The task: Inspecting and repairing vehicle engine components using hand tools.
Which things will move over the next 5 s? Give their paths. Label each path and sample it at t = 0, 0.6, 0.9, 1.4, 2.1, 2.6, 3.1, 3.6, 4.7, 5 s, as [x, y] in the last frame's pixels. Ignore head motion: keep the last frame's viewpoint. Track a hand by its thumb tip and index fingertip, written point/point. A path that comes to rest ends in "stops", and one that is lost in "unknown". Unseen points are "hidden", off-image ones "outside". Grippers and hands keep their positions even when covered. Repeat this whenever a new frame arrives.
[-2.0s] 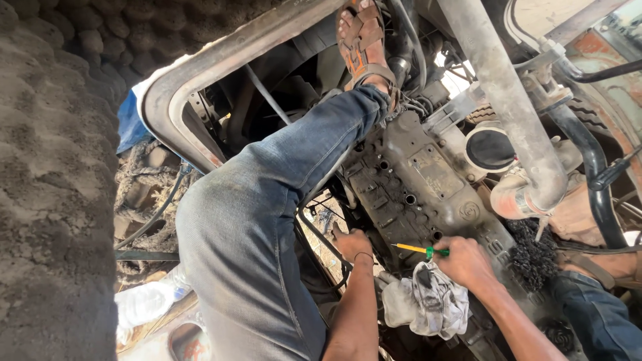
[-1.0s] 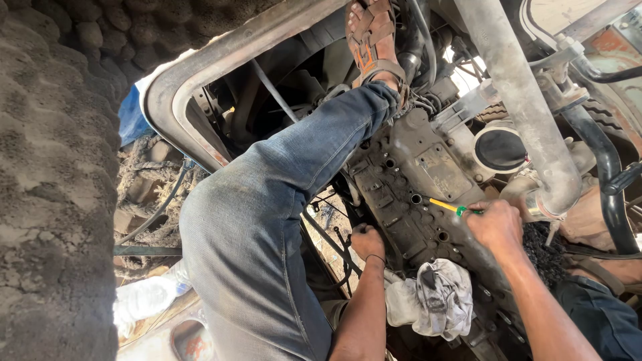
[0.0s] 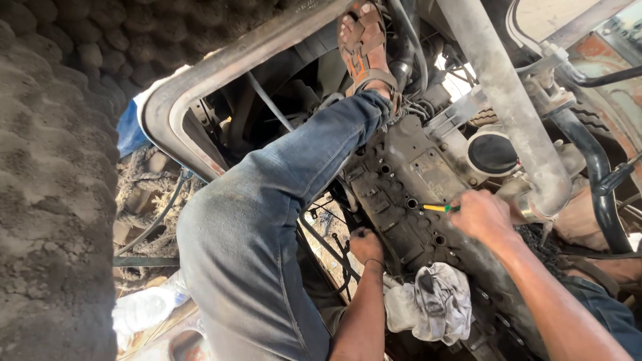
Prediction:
screwdriver with green handle and yellow shaft: [447, 209] [497, 256] [505, 312] [529, 326] [486, 332] [486, 332] [486, 332] [486, 332] [486, 332] [494, 315]
left hand: [365, 231]/[362, 228] [364, 233]/[362, 241] [366, 258]/[359, 259] [404, 253]/[411, 267] [401, 247]/[412, 257] [396, 244]/[400, 259] [393, 244]/[396, 260] [398, 247]/[402, 262] [398, 244]/[402, 259] [389, 235]/[396, 243]
right hand: [452, 217]/[452, 207] [489, 247]/[483, 240] [468, 281]/[465, 273] [487, 297]/[483, 291] [474, 298]/[473, 295] [421, 242]/[451, 236] [419, 256]/[429, 234] [417, 247]/[440, 233] [423, 263]/[431, 257] [426, 294]/[427, 287]

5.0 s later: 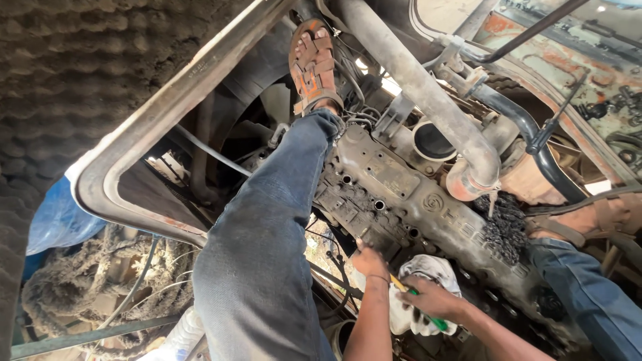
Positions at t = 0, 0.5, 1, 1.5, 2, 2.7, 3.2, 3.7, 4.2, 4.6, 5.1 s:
screwdriver with green handle and yellow shaft: [411, 292] [434, 263] [429, 265] [432, 269] [431, 276] [428, 276] [421, 274] [424, 277] [423, 274] [423, 271] [429, 275]
left hand: [364, 241]/[374, 247] [426, 244]/[429, 251] [425, 245]/[427, 249] [425, 244]/[424, 247] [423, 246]/[424, 248] [427, 250]/[427, 252] [420, 247]/[421, 246] [423, 250]/[424, 252] stops
right hand: [401, 289]/[403, 281] [444, 284]/[441, 261] [435, 283]/[437, 265] [436, 277]/[438, 264] [437, 280]/[438, 265] [440, 284]/[440, 267] [433, 284]/[432, 266] [435, 281]/[437, 267] [440, 282]/[440, 267] [438, 279]/[439, 265] [436, 278]/[437, 264]

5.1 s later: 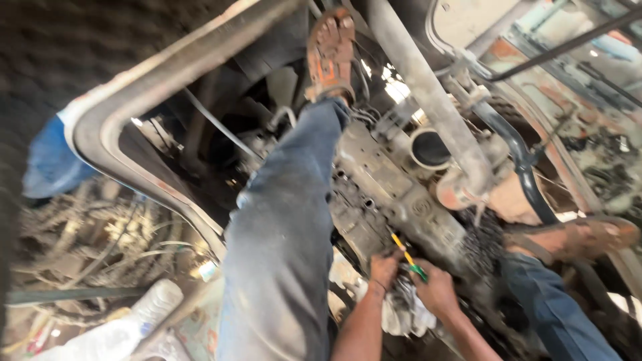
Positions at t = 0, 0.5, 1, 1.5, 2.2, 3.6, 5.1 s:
screwdriver with green handle and yellow shaft: [413, 267] [410, 268] [399, 269] [390, 271] [411, 274] [444, 261] [427, 237]
left hand: [401, 246]/[399, 248] [398, 245]/[399, 244] [394, 241]/[392, 250] [337, 256]/[346, 266] [365, 235]/[367, 242] [384, 241]/[384, 248] [383, 243]/[385, 248]
right hand: [412, 272]/[414, 259] [409, 278]/[409, 260] [404, 280]/[402, 263] [399, 281]/[395, 263] [414, 284]/[413, 269] [455, 263]/[446, 253] [430, 243]/[431, 232]

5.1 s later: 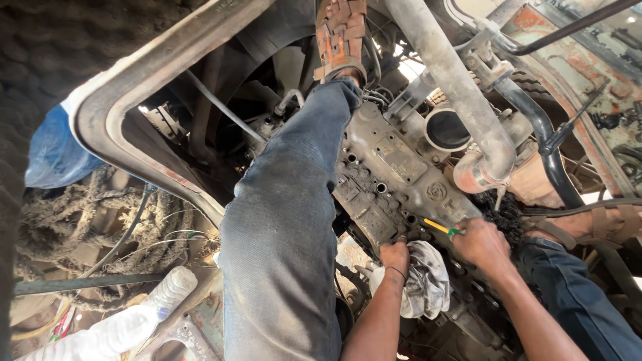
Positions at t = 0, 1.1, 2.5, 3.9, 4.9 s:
screwdriver with green handle and yellow shaft: [451, 232] [447, 238] [464, 230] [495, 274] [485, 269]
left hand: [403, 235]/[404, 241] [404, 238]/[404, 246] [397, 230]/[399, 240] [437, 278]/[429, 263] [435, 274]/[429, 260]
right hand: [455, 238]/[456, 227] [453, 247]/[451, 233] [474, 241]/[468, 234] [501, 285]/[500, 268] [468, 267]/[467, 271]

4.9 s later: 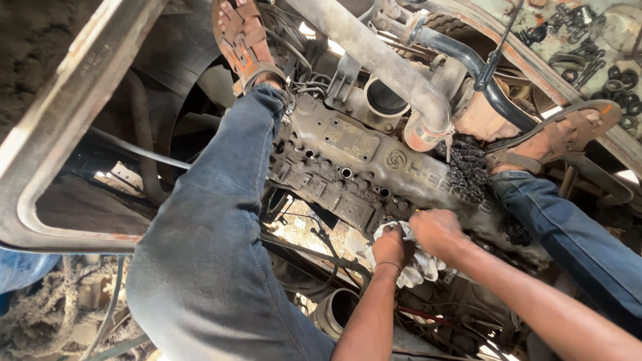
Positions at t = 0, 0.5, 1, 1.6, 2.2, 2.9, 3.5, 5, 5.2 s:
screwdriver with green handle and yellow shaft: [444, 228] [437, 227] [441, 226] [474, 229] [463, 234] hidden hidden [456, 251] [458, 252]
left hand: [410, 245]/[401, 233] [416, 232]/[404, 231] [419, 226]/[419, 229] [430, 213]/[432, 222] [442, 217]/[443, 221] [374, 126]/[378, 136] [369, 129]/[376, 135] [438, 242]/[428, 223] [437, 243]/[428, 223]
right hand: [431, 230]/[432, 233] [446, 236]/[449, 231] [420, 230]/[423, 226] [479, 231]/[473, 221] [465, 244]/[462, 230] [477, 127]/[480, 117] [466, 184]/[466, 178] [460, 258]/[455, 245] [461, 255]/[456, 242]

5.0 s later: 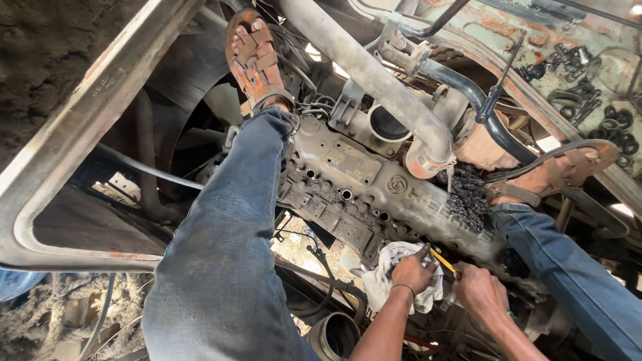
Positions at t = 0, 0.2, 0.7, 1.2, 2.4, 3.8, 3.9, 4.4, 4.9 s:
screwdriver with green handle and yellow shaft: [456, 274] [459, 275] [459, 274] [460, 273] [460, 273] [479, 300] [479, 303] [480, 308] [511, 311]
left hand: [439, 263]/[429, 243] [438, 264]/[429, 243] [435, 269]/[426, 245] [436, 274]/[433, 244] [435, 274]/[437, 244] [414, 248]/[415, 244] [413, 250]/[414, 250] [416, 244]/[415, 236] [438, 284]/[431, 278]
right hand: [461, 281]/[456, 268] [461, 279]/[457, 265] [461, 276]/[453, 263] [462, 284]/[459, 272] [460, 285]/[458, 266] [486, 304]/[482, 297] [489, 309]/[480, 298] [480, 314]/[483, 306] [514, 307]/[515, 306]

